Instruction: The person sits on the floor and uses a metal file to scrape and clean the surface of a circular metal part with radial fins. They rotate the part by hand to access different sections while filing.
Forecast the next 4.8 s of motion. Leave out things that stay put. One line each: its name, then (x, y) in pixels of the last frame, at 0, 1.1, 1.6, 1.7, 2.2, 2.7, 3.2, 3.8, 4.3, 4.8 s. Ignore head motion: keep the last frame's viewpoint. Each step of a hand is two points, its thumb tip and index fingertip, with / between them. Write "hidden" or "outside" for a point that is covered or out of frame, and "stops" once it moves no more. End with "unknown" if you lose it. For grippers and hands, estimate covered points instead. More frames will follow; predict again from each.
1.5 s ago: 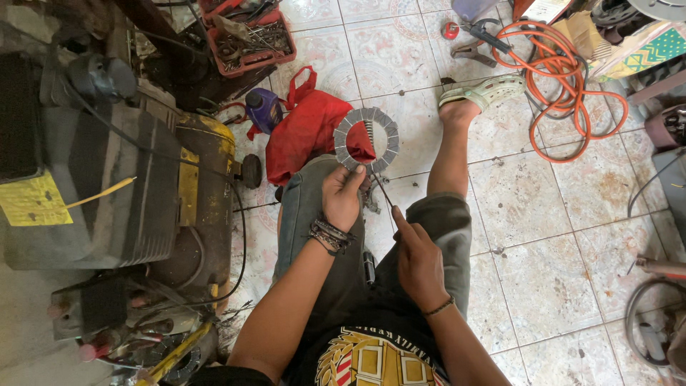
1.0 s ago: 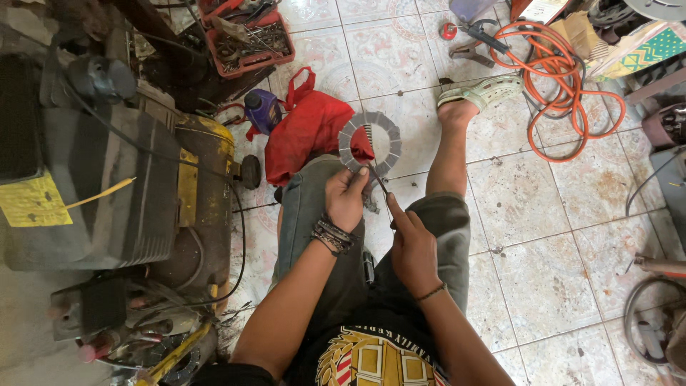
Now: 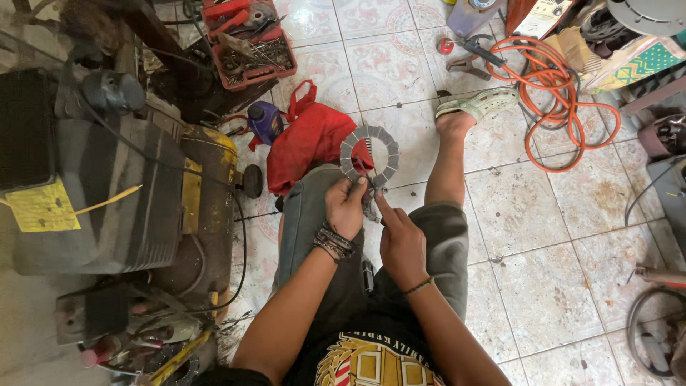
grey finned metal ring: (370, 157) (366, 153) (351, 147) (354, 146) (364, 151) (371, 152) (369, 151) (363, 149) (373, 157) (353, 162)
thin flat metal file: (375, 191) (380, 194) (403, 225) (408, 216) (402, 196) (393, 194) (395, 202) (387, 206) (413, 161) (400, 192)
left hand: (361, 180)/(361, 198) (358, 177)/(362, 196) (346, 173)/(347, 193) (349, 173)/(353, 190) (361, 177)/(364, 191) (366, 180)/(369, 192) (362, 176)/(366, 189) (359, 179)/(363, 188) (378, 192)/(374, 203) (366, 180)/(367, 175)
right hand: (391, 225)/(377, 194) (393, 227)/(382, 198) (420, 262)/(412, 232) (423, 253)/(415, 222) (409, 228)/(405, 201) (409, 225)/(397, 197) (411, 234)/(401, 207) (402, 236)/(392, 209) (403, 178)/(427, 152) (404, 211)/(401, 186)

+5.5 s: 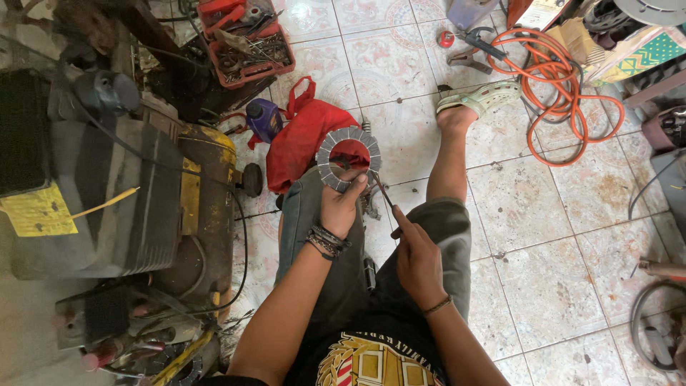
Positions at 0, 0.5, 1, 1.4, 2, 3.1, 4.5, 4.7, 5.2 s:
grey finned metal ring: (349, 160) (343, 158) (334, 155) (375, 172) (384, 165) (367, 156) stops
thin flat metal file: (391, 206) (387, 203) (396, 217) (434, 175) (437, 174) (405, 210) (402, 214) (400, 213) (399, 218)
left hand: (362, 174)/(363, 171) (358, 172)/(358, 169) (345, 169)/(347, 167) (382, 193)/(382, 191) (370, 188)/(373, 203) (363, 179)/(370, 192) (356, 180)/(361, 194) stops
right hand: (406, 236)/(396, 208) (401, 234)/(388, 206) (415, 248)/(400, 222) (421, 200)/(441, 171) (423, 199)/(446, 174) (424, 244)/(411, 218) (418, 246)/(408, 220) (415, 245)/(406, 219) (417, 249)/(406, 224)

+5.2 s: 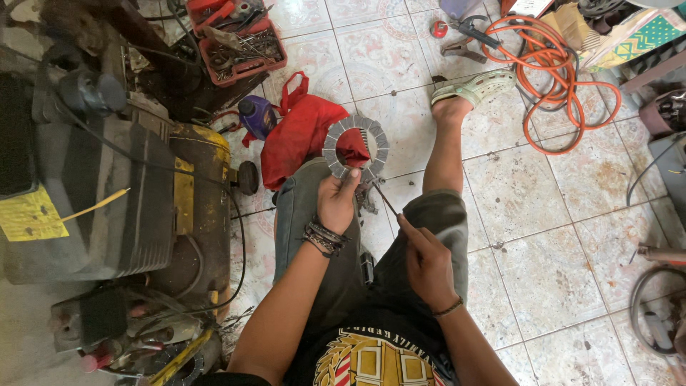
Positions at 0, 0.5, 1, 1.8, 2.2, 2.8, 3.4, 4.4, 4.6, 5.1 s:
grey finned metal ring: (356, 147) (362, 150) (365, 151) (365, 151) (370, 153) (366, 152) (364, 150) (350, 143) (333, 142) (323, 142)
thin flat metal file: (393, 211) (398, 205) (400, 206) (400, 205) (393, 196) (395, 199) (399, 203) (410, 202) (386, 201) (371, 197)
left hand: (351, 174)/(357, 187) (355, 174)/(362, 187) (359, 175)/(366, 185) (362, 172)/(369, 184) (368, 173)/(374, 187) (362, 173)/(369, 186) (358, 174)/(363, 191) (350, 173)/(358, 184) (338, 170)/(350, 180) (330, 171)/(345, 175)
right hand: (413, 242)/(401, 217) (417, 236)/(403, 212) (422, 238)/(406, 213) (425, 237)/(408, 213) (414, 224)/(396, 199) (420, 229)/(401, 205) (425, 234)/(407, 209) (427, 236)/(416, 207) (400, 232)/(391, 200) (388, 230)/(377, 198)

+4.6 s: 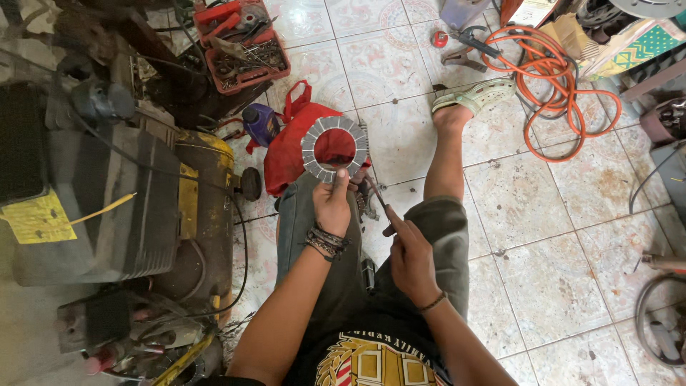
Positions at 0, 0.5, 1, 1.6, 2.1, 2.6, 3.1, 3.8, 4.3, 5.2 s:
grey finned metal ring: (334, 149) (325, 149) (326, 148) (327, 148) (326, 147) (371, 157) stops
thin flat metal file: (386, 207) (372, 203) (372, 203) (365, 190) (379, 209) (398, 207) (402, 210) (403, 209) (403, 210) (391, 200)
left hand: (339, 177)/(352, 187) (332, 177)/(346, 181) (334, 173)/(348, 178) (338, 169)/(350, 178) (334, 178)/(337, 171) (363, 181)/(365, 200) stops
right hand: (400, 238)/(390, 206) (388, 236)/(377, 204) (386, 233)/(376, 201) (377, 226)/(368, 191) (396, 246)/(382, 212) (423, 240)/(408, 216) (428, 244)/(412, 218) (433, 244)/(414, 218) (433, 243)/(413, 220) (413, 230)/(395, 204)

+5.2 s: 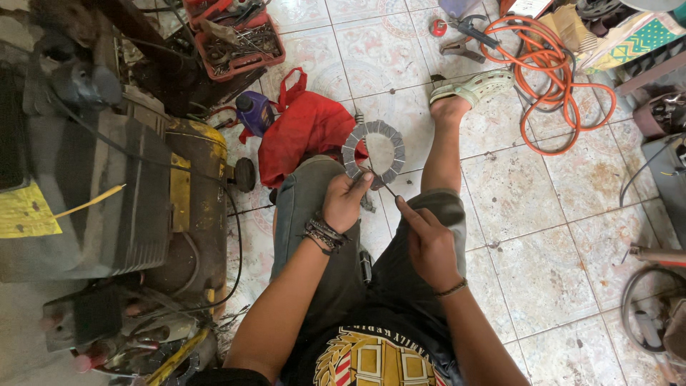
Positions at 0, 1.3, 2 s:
grey finned metal ring: (374, 152) (349, 146) (346, 151)
thin flat metal file: (393, 194) (411, 221) (417, 222)
left hand: (364, 174)/(365, 199) (353, 168)/(362, 182) (349, 172)/(357, 182)
right hand: (416, 225)/(398, 198) (411, 246)/(411, 217) (410, 248)/(419, 208)

